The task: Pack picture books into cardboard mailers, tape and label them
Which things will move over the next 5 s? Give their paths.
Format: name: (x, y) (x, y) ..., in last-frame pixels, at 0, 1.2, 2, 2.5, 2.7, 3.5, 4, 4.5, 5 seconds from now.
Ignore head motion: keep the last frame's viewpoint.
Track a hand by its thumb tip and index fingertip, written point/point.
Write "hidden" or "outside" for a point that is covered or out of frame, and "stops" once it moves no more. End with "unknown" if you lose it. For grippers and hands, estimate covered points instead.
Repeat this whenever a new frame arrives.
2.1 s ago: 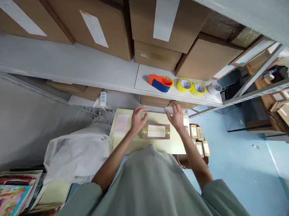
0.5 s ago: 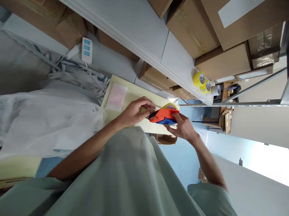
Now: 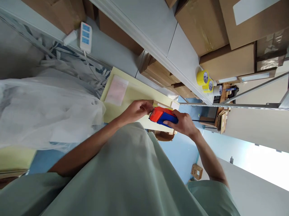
orange and blue tape dispenser: (164, 117) (166, 109) (166, 113) (168, 114) (167, 113) (163, 116) (162, 117) (174, 117) (183, 119)
small cardboard mailer box: (162, 106) (162, 106) (156, 110) (158, 111) (157, 110) (149, 112) stops
left hand: (155, 109)/(151, 111) (148, 108)/(147, 108) (152, 112)/(155, 106) (150, 113)/(153, 104) (149, 113)/(152, 104) (152, 109)/(147, 109) (149, 110)/(147, 113) (150, 109)/(147, 110) (150, 109)/(147, 110)
right hand: (163, 121)/(169, 116) (161, 108)/(173, 112) (162, 112)/(172, 115) (165, 113)/(172, 116) (164, 113)/(168, 113) (163, 117)/(163, 115) (161, 116)/(162, 116) (172, 118)/(173, 118) (182, 119)/(184, 120)

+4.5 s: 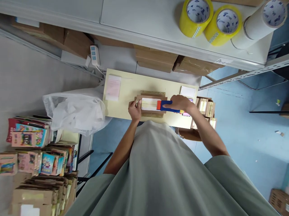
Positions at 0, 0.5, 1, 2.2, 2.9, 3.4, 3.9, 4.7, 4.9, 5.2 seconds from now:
orange and blue tape dispenser: (169, 106) (188, 107) (182, 108) (174, 105) (153, 4) (144, 10) stops
small cardboard mailer box: (151, 104) (151, 104) (151, 104) (151, 104) (151, 104) (151, 104) (149, 105) (150, 98) (151, 95) (150, 102)
left hand: (139, 100)/(140, 102) (140, 100)/(141, 101) (140, 101)/(140, 102) (133, 95)/(133, 97) (137, 40)/(145, 37) (119, 77)/(122, 73) (141, 106)/(137, 105) (129, 103)/(133, 102) (130, 107)/(134, 103) (130, 109)/(134, 107)
right hand: (161, 107)/(171, 107) (182, 108)/(192, 109) (177, 108)/(183, 107) (172, 107)/(177, 108) (149, 15)/(163, 11) (153, 40)/(160, 23) (156, 106)/(165, 103) (163, 108)/(164, 103) (162, 111)/(162, 105) (163, 115)/(161, 111)

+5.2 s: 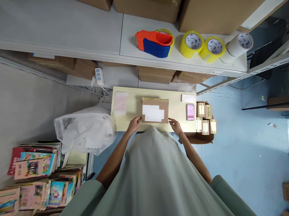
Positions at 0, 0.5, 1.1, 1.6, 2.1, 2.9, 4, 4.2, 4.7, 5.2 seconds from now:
pink item in white foam sleeve: (121, 103) (121, 103) (121, 103) (121, 103) (121, 103) (121, 102) (119, 103) (123, 103) (154, 108) (161, 105)
left hand: (139, 121)/(143, 118) (141, 110)/(140, 104) (142, 112)/(136, 108) (147, 112)/(148, 107) (146, 119)/(140, 107) (124, 107)/(119, 104) (113, 103)/(111, 103) (118, 105)/(115, 105) (153, 110)/(148, 110) (159, 109)/(152, 90)
right hand: (170, 121)/(167, 118) (169, 109)/(169, 107) (174, 112)/(170, 113) (161, 114)/(159, 109) (168, 119)/(168, 109) (166, 116)/(168, 110) (158, 115)/(158, 112) (152, 114)/(151, 109) (163, 113)/(161, 113) (172, 108)/(169, 107)

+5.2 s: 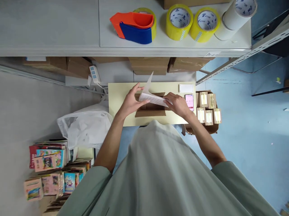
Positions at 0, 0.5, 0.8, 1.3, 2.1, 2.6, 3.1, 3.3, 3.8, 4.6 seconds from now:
small cardboard mailer box: (151, 106) (151, 106) (151, 106) (151, 106) (151, 106) (151, 106) (150, 104) (150, 102) (151, 100) (150, 104)
pink item in white foam sleeve: (153, 98) (150, 102) (150, 102) (147, 104) (147, 104) (150, 104) (150, 104) (150, 104) hidden hidden
left hand: (150, 102)/(141, 82) (140, 98)/(142, 100) (136, 100)/(142, 98) (139, 102)/(142, 102) (138, 104)/(142, 104) (130, 111)/(125, 100) (147, 118)/(140, 102) (144, 112)/(138, 99) (143, 104)/(138, 92) (138, 105)/(138, 103)
right hand: (165, 100)/(162, 99) (161, 100)/(158, 98) (159, 99)/(156, 98) (154, 102)/(152, 101) (157, 104)/(154, 102) (169, 108)/(173, 103) (158, 118)/(160, 106) (160, 112)/(161, 105) (163, 104)/(168, 92) (165, 104)/(164, 103)

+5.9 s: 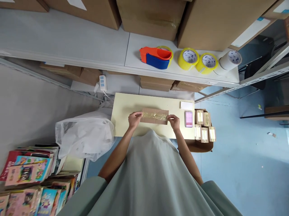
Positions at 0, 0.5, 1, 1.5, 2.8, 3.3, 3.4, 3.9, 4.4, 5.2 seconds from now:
orange and blue tape dispenser: (156, 58) (156, 58) (156, 58) (155, 61) (142, 124) (150, 120) (146, 119) (139, 113) (139, 115) (142, 118)
left hand: (142, 114)/(143, 114) (142, 115)/(143, 114) (140, 87)/(142, 84) (122, 90)/(126, 89) (123, 119)/(128, 121) (133, 114)/(134, 117) (137, 113)/(137, 116) (143, 113)/(144, 115) (144, 117)/(143, 113) (146, 118)/(148, 112)
right hand: (167, 117)/(168, 118) (167, 117)/(167, 118) (156, 69)/(161, 61) (152, 67)/(161, 61) (138, 129)/(148, 122) (145, 121)/(158, 122) (141, 118)/(154, 120) (134, 114)/(147, 114) (134, 115)/(147, 115) (138, 120)/(150, 118)

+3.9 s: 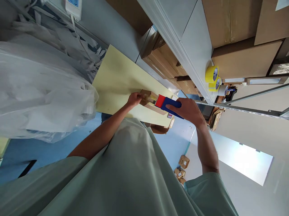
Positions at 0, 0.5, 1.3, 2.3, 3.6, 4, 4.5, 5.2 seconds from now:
orange and blue tape dispenser: (169, 106) (167, 106) (166, 110) (165, 110) (179, 119) (172, 116) (170, 115) (170, 113)
left hand: (146, 96)/(144, 98) (142, 100)/(140, 94) (148, 103)/(151, 97) (144, 104)/(143, 99) (156, 101)/(145, 92) (156, 101)/(145, 92) (158, 102)/(146, 93) (155, 105)/(146, 99)
right hand: (165, 104)/(176, 109) (163, 105)/(174, 109) (164, 110)/(173, 112) (165, 110)/(165, 107) (178, 119)/(180, 121) (171, 116)/(172, 116) (168, 116)/(169, 116) (170, 111)/(168, 114)

